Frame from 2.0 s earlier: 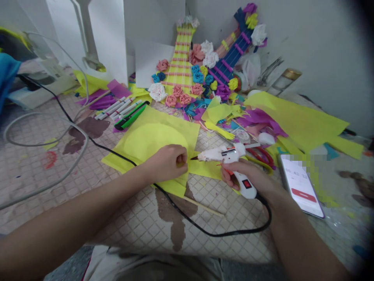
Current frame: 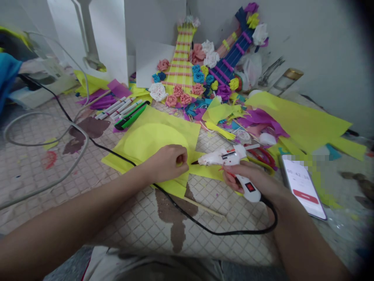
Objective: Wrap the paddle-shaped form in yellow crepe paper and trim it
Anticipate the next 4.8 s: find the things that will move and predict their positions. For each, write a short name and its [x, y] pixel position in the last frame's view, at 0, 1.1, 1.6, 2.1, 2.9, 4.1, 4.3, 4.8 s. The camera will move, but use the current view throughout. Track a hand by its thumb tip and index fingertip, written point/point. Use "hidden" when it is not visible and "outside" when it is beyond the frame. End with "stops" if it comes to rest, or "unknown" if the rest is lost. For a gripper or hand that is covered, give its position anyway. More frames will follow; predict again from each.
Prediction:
white hot glue gun: [233, 161] [233, 161] [236, 157] [240, 152] [287, 146] [283, 146] [284, 147] [279, 145]
thin wooden stick: [200, 206] [200, 206] [200, 206] [200, 206] [207, 189] [183, 154] [183, 155] [186, 157]
left hand: [184, 165]/[185, 166] [182, 164]/[185, 166] [184, 164]/[184, 165] [186, 167]/[187, 168] [208, 189]/[204, 190] [182, 159]/[189, 152] [182, 162]/[184, 159] [186, 163]/[193, 160]
right hand: [223, 167]/[234, 185] [223, 167]/[234, 185] [226, 164]/[232, 181] [230, 156]/[232, 172] [281, 143]/[277, 162] [277, 144]/[275, 165] [278, 145]/[275, 166] [274, 144]/[268, 166]

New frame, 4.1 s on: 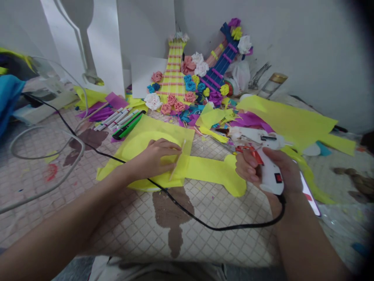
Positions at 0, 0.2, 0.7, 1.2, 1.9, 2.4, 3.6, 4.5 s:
white hot glue gun: [264, 148] [265, 149] [261, 147] [261, 148] [258, 148] [257, 148] [256, 147] [271, 142]
thin wooden stick: [178, 160] [178, 160] [181, 162] [184, 163] [187, 162] [187, 163] [183, 160] [208, 169]
left hand: [176, 164]/[183, 158] [176, 168]/[179, 164] [181, 168]/[188, 165] [182, 177]/[189, 164] [187, 181]/[193, 159] [190, 183]/[195, 157] [187, 179]/[190, 155] [210, 193]/[226, 175]
right hand: [259, 146]/[258, 166] [260, 147]/[258, 167] [257, 147]/[253, 167] [258, 149]/[253, 168] [256, 150]/[252, 167] [254, 150]/[250, 167] [253, 150]/[250, 166] [265, 145]/[259, 161]

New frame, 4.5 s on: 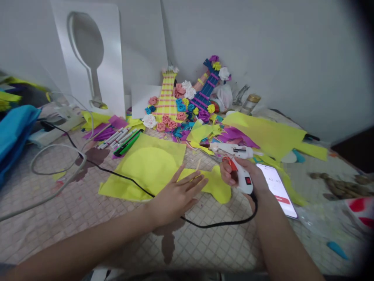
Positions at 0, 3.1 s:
paddle-shaped form covered with yellow crepe paper: [162, 170] [165, 177]
thin wooden stick: [193, 180] [52, 187]
left hand: [197, 200]/[209, 184] [122, 225]/[125, 216]

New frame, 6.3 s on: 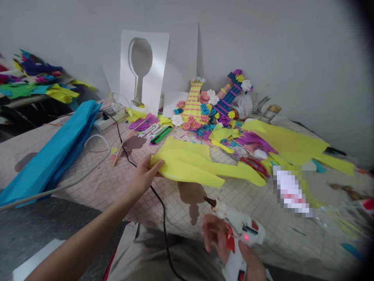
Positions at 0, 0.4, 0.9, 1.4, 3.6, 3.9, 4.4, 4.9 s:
white hot glue gun: [235, 216] [228, 208] [237, 210] [217, 217] [204, 211] [206, 210] [213, 214] [215, 215]
paddle-shaped form covered with yellow crepe paper: [198, 165] [192, 170] stops
left hand: [165, 161]/[162, 163] [161, 189]/[159, 175] [188, 188]/[187, 189] [187, 182]/[181, 183] [177, 183]/[174, 181] [178, 182]/[173, 181] [179, 181]/[173, 181] [189, 183]/[185, 182]

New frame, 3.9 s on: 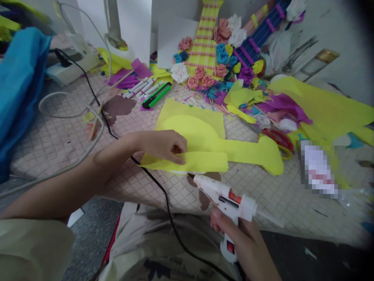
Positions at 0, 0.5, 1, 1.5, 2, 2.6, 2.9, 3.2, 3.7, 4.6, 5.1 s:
white hot glue gun: [227, 203] [234, 206] [237, 206] [244, 207] [246, 209] [237, 215] [214, 207] [196, 194] [187, 186] [194, 190] [199, 195]
left hand: [185, 163]/[176, 160] [185, 162]/[177, 161] [200, 165]/[193, 162] [200, 161]/[190, 160] [200, 162]/[190, 160] [167, 166]/[167, 168] [169, 154]/[169, 156] [171, 155]/[171, 154] stops
right hand: [214, 207]/[218, 225] [224, 213]/[223, 225] [227, 212]/[229, 230] [233, 211]/[231, 229] [234, 213]/[231, 227] [226, 222]/[226, 237] [204, 214]/[207, 227] [186, 200]/[189, 211] [175, 193]/[180, 199] [182, 196]/[185, 205] [188, 201]/[192, 214]

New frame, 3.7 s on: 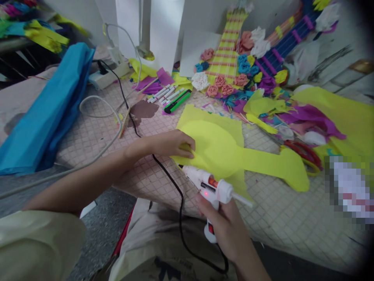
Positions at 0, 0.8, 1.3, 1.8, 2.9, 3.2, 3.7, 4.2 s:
white hot glue gun: [208, 190] [215, 194] [220, 199] hidden [236, 213] [236, 214] [208, 185] [201, 177]
left hand: [193, 158]/[193, 155] [193, 157]/[192, 155] [194, 157]/[192, 155] [193, 157]/[191, 156] [188, 155]/[185, 156] [192, 156]/[189, 155] [196, 153]/[195, 149] [196, 153]/[195, 149]
right hand: [197, 194]/[201, 202] [204, 199]/[205, 208] [210, 204]/[211, 218] unknown

